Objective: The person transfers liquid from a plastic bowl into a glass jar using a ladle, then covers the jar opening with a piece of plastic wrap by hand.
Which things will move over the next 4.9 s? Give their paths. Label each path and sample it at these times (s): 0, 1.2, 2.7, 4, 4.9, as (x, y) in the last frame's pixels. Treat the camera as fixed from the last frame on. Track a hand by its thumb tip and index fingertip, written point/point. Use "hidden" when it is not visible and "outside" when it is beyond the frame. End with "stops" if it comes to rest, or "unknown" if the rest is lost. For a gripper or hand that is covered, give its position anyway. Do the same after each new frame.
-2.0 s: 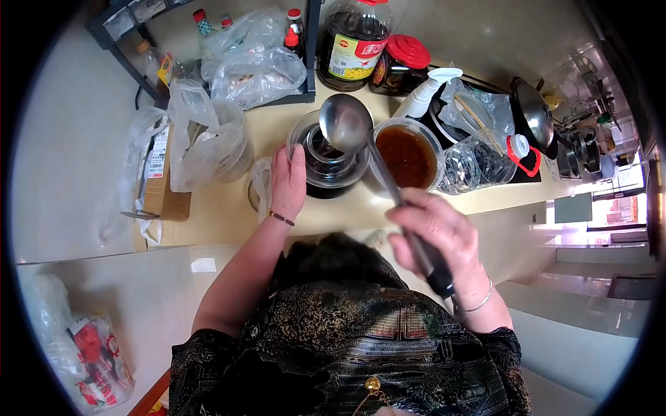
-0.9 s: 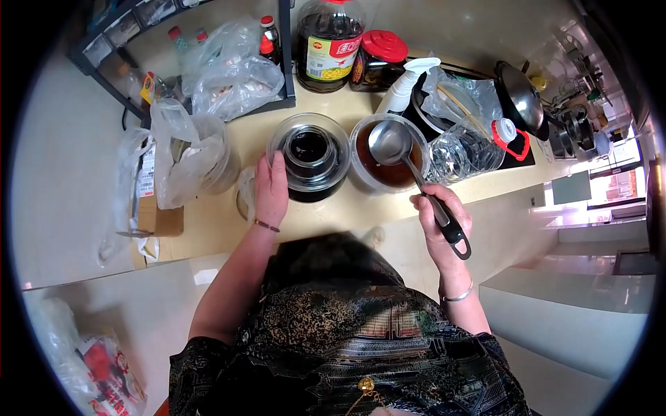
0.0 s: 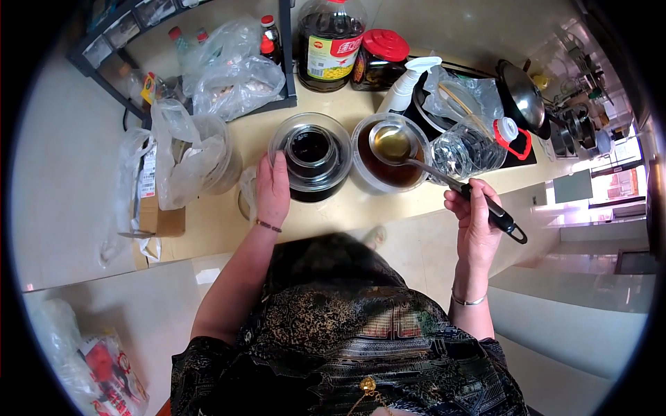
metal ladle with black handle: (437, 173) (380, 164) (416, 172) (420, 158) (362, 183)
right hand: (479, 189)/(472, 179) (396, 206)/(399, 186) (420, 198)/(427, 188) (479, 171)/(469, 158) (368, 239)/(370, 222)

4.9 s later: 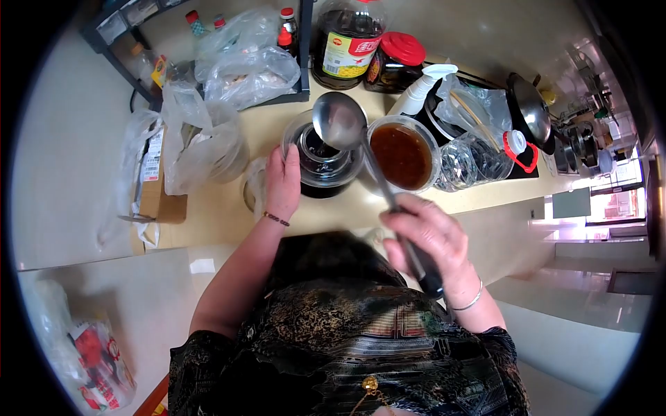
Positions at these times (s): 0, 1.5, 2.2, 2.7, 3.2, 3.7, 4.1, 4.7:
metal ladle with black handle: (382, 182) (421, 185) (451, 180) (433, 158) (422, 157) (415, 166) (381, 184) (448, 176)
right hand: (383, 238)/(388, 221) (424, 211)/(430, 199) (488, 199)/(483, 188) (484, 170)/(473, 157) (458, 170)/(451, 152) (430, 190)/(432, 170) (381, 241)/(388, 219) (477, 198)/(475, 186)

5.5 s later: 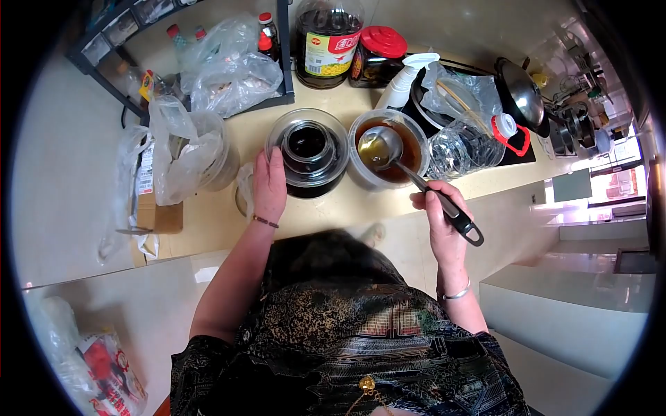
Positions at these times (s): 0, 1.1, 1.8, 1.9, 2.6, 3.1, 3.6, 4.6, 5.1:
metal ladle with black handle: (415, 178) (407, 148) (376, 166) (365, 173) (432, 168) (414, 174) (419, 174) (392, 153) (373, 170)
right hand: (427, 194)/(430, 184) (460, 156)/(449, 142) (386, 207)/(392, 187) (373, 223)/(378, 203) (460, 190)/(458, 177) (420, 197)/(425, 185) (445, 189)/(443, 179) (423, 175)/(422, 155) (378, 212)/(384, 192)

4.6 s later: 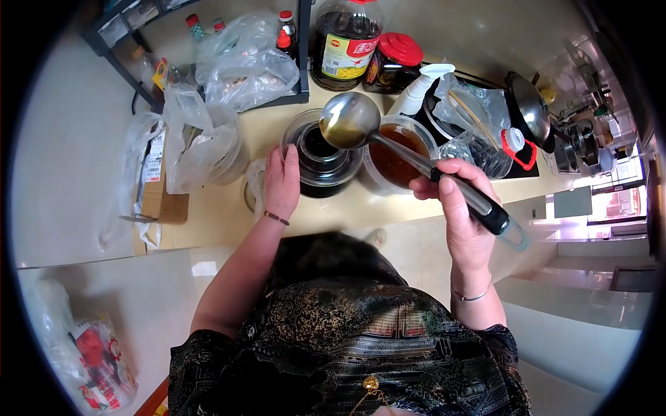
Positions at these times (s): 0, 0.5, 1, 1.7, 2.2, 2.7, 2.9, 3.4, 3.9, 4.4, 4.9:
metal ladle with black handle: (413, 158) (394, 173) (401, 172) (429, 184) (425, 185) (442, 178) (449, 169) (417, 158) (400, 165) (390, 170) (438, 181)
right hand: (441, 182)/(440, 162) (396, 214)/(404, 195) (430, 210)/(428, 192) (434, 206)/(440, 194) (434, 203)/(437, 192) (480, 195)/(475, 185) (492, 187)/(485, 176) (448, 174)/(443, 157) (407, 199)/(413, 179) (411, 211)/(414, 193) (455, 200)/(456, 189)

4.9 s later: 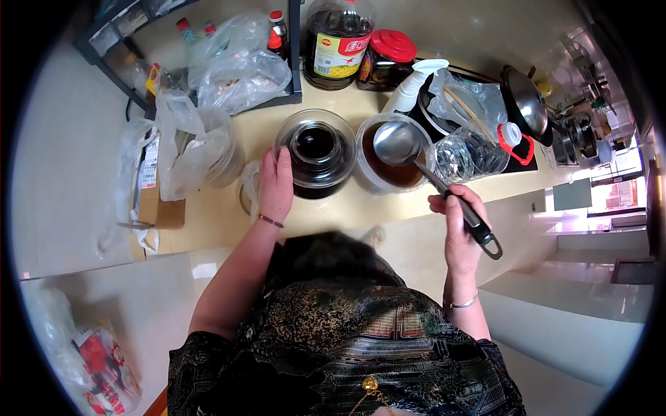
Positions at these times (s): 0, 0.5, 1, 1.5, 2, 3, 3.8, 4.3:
metal ladle with black handle: (433, 179) (419, 180) (426, 181) (444, 166) (404, 155) (412, 160) (423, 178) (427, 180)
right hand: (451, 199)/(452, 187) (426, 200)/(430, 188) (455, 190)/(450, 182) (492, 182)/(483, 170) (440, 168)/(434, 151) (473, 189)/(462, 173) (429, 198)/(434, 187) (452, 193)/(449, 183)

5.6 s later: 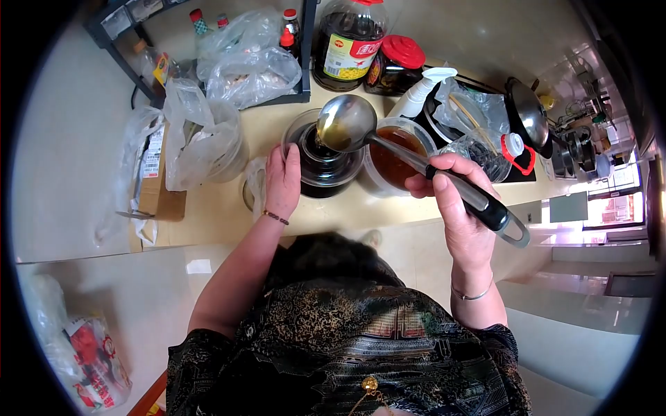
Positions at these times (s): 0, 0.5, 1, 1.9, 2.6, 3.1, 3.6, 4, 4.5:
metal ladle with black handle: (412, 159) (377, 180) (443, 175) (428, 185) (445, 160) (417, 157) (406, 164) (380, 181) (448, 169)
right hand: (434, 179)/(433, 160) (379, 240)/(385, 220) (461, 198)/(462, 187) (444, 199)/(444, 190) (494, 175)/(484, 162) (449, 172)/(443, 154) (422, 194)/(426, 173) (381, 234)/(389, 213) (481, 192)/(478, 179)

